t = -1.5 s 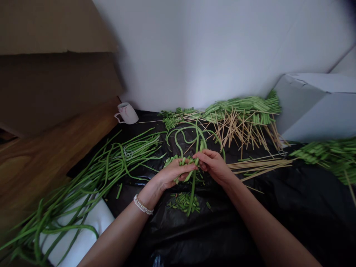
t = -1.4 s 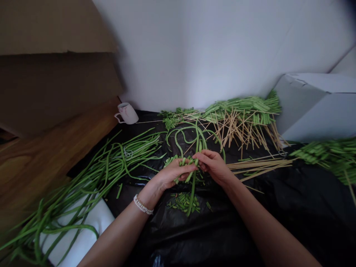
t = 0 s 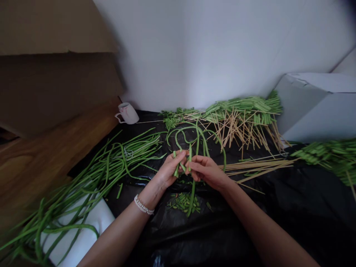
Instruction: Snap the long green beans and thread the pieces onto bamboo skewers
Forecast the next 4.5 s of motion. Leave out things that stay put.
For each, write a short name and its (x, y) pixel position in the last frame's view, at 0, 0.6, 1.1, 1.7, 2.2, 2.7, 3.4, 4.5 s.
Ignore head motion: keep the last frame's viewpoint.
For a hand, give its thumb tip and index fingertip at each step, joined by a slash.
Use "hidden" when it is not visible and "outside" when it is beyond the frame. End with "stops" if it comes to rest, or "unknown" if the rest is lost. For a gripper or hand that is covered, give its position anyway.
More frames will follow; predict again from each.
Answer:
short remnant of green bean: (190, 156) (189, 172) (189, 172) hidden hidden hidden hidden hidden
long green bean: (194, 185) (194, 185) (194, 185) (194, 185) (197, 161) (204, 144) (212, 138) (218, 145)
handful of snapped bean pieces: (179, 165) (182, 163) (183, 163) (172, 162) (174, 163) (176, 170) (180, 171) (174, 169)
left hand: (187, 151)/(189, 156) (197, 166)/(192, 169) (198, 167)/(194, 168) (176, 146)/(177, 150) (179, 151)/(181, 149) (189, 157)/(186, 159) (198, 169)/(196, 174) (184, 149)/(181, 160)
right hand: (189, 164)/(189, 169) (192, 158)/(200, 169) (193, 156)/(199, 168) (206, 145)/(205, 160) (193, 159)/(200, 168) (200, 150)/(202, 153) (205, 146)/(208, 148) (204, 152)/(209, 153)

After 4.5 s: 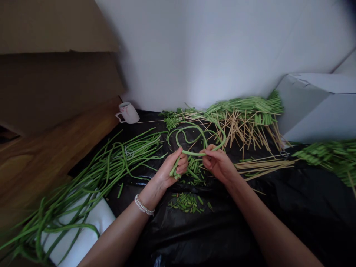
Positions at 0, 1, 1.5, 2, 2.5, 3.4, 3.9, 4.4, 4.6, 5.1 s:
long green bean: (220, 145) (213, 141) (221, 146) (216, 140) (210, 140) (219, 147) (220, 147) (213, 143) (210, 144) (215, 144)
handful of snapped bean pieces: (175, 169) (182, 174) (178, 165) (177, 167) (183, 176) (183, 167) (180, 164) (180, 169) (181, 175) (181, 170)
left hand: (185, 149)/(182, 160) (199, 167)/(195, 171) (186, 150)/(184, 156) (185, 151)/(185, 157) (199, 169)/(196, 170) (192, 154)/(188, 160) (187, 150)/(185, 157) (190, 156)/(191, 158) (195, 164)/(195, 167) (195, 161)/(191, 162)
right hand: (205, 152)/(210, 153) (203, 150)/(204, 151) (200, 154)/(201, 154) (204, 149)/(204, 154) (201, 152)/(201, 155) (204, 150)/(206, 152) (206, 148)/(204, 152) (202, 151)/(201, 160) (196, 157)/(198, 164) (203, 150)/(203, 152)

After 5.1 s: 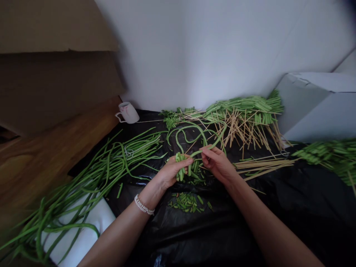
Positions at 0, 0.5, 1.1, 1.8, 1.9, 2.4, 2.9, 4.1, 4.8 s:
long green bean: (215, 144) (223, 143) (214, 145) (216, 146) (219, 147) (220, 151) (213, 138) (211, 152) (213, 152)
handful of snapped bean pieces: (181, 170) (176, 162) (182, 172) (182, 172) (182, 169) (177, 161) (182, 173) (180, 164) (179, 162)
left hand: (195, 160)/(191, 161) (182, 148)/(183, 152) (195, 163)/(194, 164) (195, 161)/(192, 165) (194, 158)/(191, 163) (183, 147)/(180, 153) (195, 166)/(195, 165) (187, 153)/(187, 155) (186, 152)/(184, 153)
right hand: (203, 149)/(203, 151) (209, 145)/(207, 153) (195, 158)/(195, 162) (202, 150)/(200, 153) (201, 151)/(199, 151) (197, 155)/(197, 158) (199, 153)/(200, 156) (199, 152)/(199, 151) (198, 154)/(195, 155)

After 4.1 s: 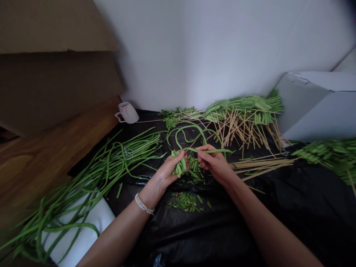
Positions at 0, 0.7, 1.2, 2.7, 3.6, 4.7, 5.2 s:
long green bean: (210, 151) (212, 151) (214, 141) (211, 152) (208, 150) (217, 150) (219, 157)
handful of snapped bean pieces: (180, 164) (179, 162) (181, 169) (180, 166) (181, 168) (184, 175) (184, 168)
left hand: (186, 152)/(186, 155) (186, 151)/(184, 153) (193, 162)/(193, 158) (188, 154)/(187, 155) (190, 158)/(190, 155) (197, 169)/(196, 167) (190, 156)/(189, 157)
right hand: (199, 152)/(198, 151) (197, 154)/(195, 154) (212, 140)/(211, 150) (197, 155)/(198, 153) (195, 157)/(194, 158) (194, 156)/(195, 159) (197, 154)/(197, 154)

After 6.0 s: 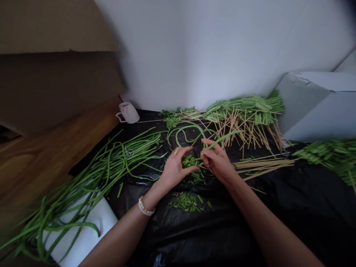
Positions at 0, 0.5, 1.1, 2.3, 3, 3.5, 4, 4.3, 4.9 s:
long green bean: (221, 139) (204, 132) (191, 138) (206, 154) (199, 152) (198, 153) (199, 158) (195, 157) hidden
left hand: (199, 168)/(194, 150) (193, 157)/(196, 154) (196, 161)/(192, 165) (188, 150)/(189, 153) (191, 154)/(188, 157) (196, 161)/(192, 171) (197, 163)/(198, 166) (184, 149)/(186, 155) (197, 165)/(196, 174)
right hand: (203, 149)/(203, 141) (191, 160)/(194, 140) (194, 156)/(190, 151) (196, 155)/(195, 155) (196, 154)/(197, 155) (192, 157)/(195, 159) (197, 154)/(201, 162) (193, 158)/(195, 162) (192, 159)/(201, 170)

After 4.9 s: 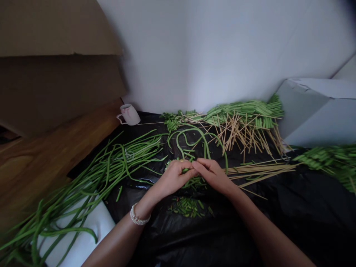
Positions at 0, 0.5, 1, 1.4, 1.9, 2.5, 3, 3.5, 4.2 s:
long curled green bean: (194, 130) (194, 130) (194, 130) (197, 128) (213, 138) (221, 139) (237, 142) (230, 138) (210, 129)
left hand: (199, 169)/(197, 178) (189, 156)/(190, 164) (172, 148)/(173, 150) (181, 152)/(178, 156) (196, 164)/(196, 172) (195, 162)/(196, 168) (189, 155)/(187, 166) (179, 152)/(182, 162) (192, 158)/(190, 165)
right hand: (193, 163)/(202, 174) (205, 151)/(206, 162) (208, 157)/(211, 162) (204, 156)/(207, 158) (205, 153)/(207, 154) (205, 154)/(208, 155) (204, 155)/(208, 156) (205, 155)/(209, 151) (190, 167)/(194, 173)

